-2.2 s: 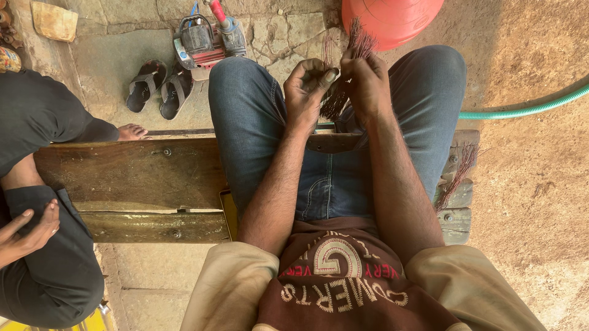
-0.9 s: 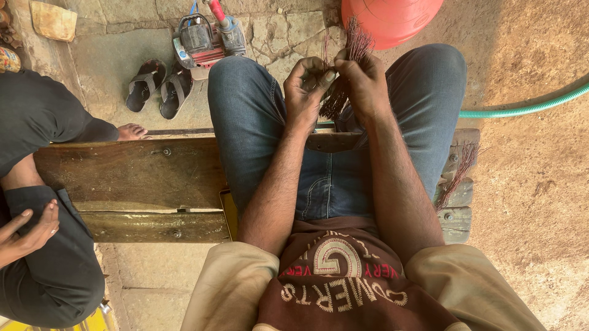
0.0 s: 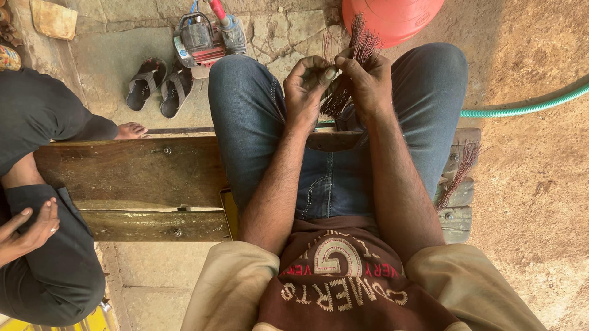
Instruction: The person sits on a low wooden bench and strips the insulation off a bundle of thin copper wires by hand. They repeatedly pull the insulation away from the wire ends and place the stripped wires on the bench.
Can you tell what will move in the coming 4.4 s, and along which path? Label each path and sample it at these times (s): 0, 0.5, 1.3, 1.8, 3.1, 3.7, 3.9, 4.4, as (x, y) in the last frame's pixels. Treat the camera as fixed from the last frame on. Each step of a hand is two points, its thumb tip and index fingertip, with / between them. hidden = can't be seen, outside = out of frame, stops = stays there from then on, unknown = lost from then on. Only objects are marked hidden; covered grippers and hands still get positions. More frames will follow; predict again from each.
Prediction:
right hand: (341, 61)/(340, 60) (341, 55)/(340, 52) (359, 48)/(351, 51) (344, 54)/(340, 48) (356, 50)/(346, 46) (328, 62)/(332, 61) (328, 61)/(333, 63) (333, 59)/(336, 57)

